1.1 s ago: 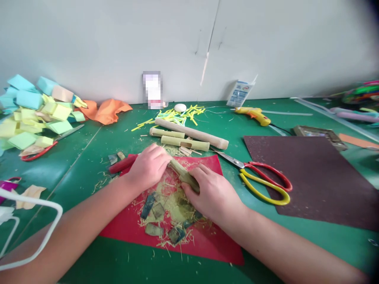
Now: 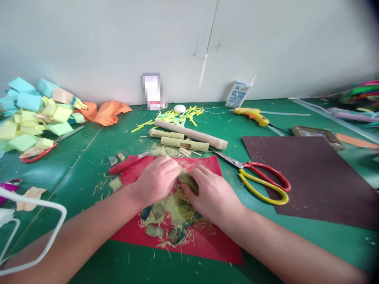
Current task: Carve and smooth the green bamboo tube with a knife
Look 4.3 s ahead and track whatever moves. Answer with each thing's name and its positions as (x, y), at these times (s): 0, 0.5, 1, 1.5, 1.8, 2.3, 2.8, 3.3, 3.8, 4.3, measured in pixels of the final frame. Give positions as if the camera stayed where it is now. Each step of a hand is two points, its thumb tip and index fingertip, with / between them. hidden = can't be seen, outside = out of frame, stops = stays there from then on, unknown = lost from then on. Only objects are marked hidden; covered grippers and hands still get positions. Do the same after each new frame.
green bamboo tube with slot: (186, 178) (180, 172) stops
left hand: (175, 167)/(176, 171) (167, 158)/(170, 159) (164, 156)/(168, 154) (168, 159)/(170, 160) (169, 159)/(170, 162) (168, 158)/(169, 163) (172, 164)/(172, 169) (173, 168)/(173, 175) (173, 168)/(171, 175) (168, 158)/(168, 163)

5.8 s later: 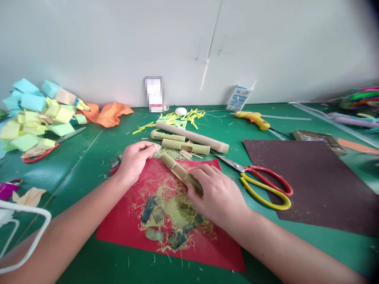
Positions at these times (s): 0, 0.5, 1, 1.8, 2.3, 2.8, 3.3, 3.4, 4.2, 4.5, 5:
small sandpaper scrap: (156, 150) (159, 152) (160, 155) (162, 158) (164, 161) (165, 159) hidden hidden hidden hidden hidden
left hand: (157, 146)/(157, 149) (160, 151)/(159, 146) (163, 157)/(165, 156) (164, 159)/(169, 157) (166, 161)/(171, 157) (166, 160)/(172, 156) (170, 161)/(173, 163) (170, 161)/(173, 163) (171, 165)/(173, 168) stops

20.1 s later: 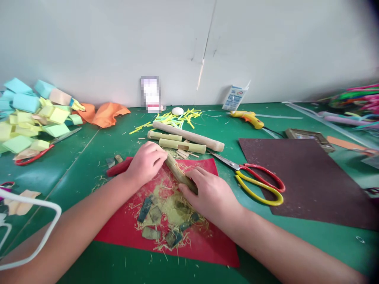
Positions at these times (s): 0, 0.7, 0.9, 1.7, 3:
left hand: (169, 163)/(172, 164) (168, 160)/(173, 156) (167, 159)/(171, 157) (171, 163)/(175, 163) (171, 164)/(175, 165)

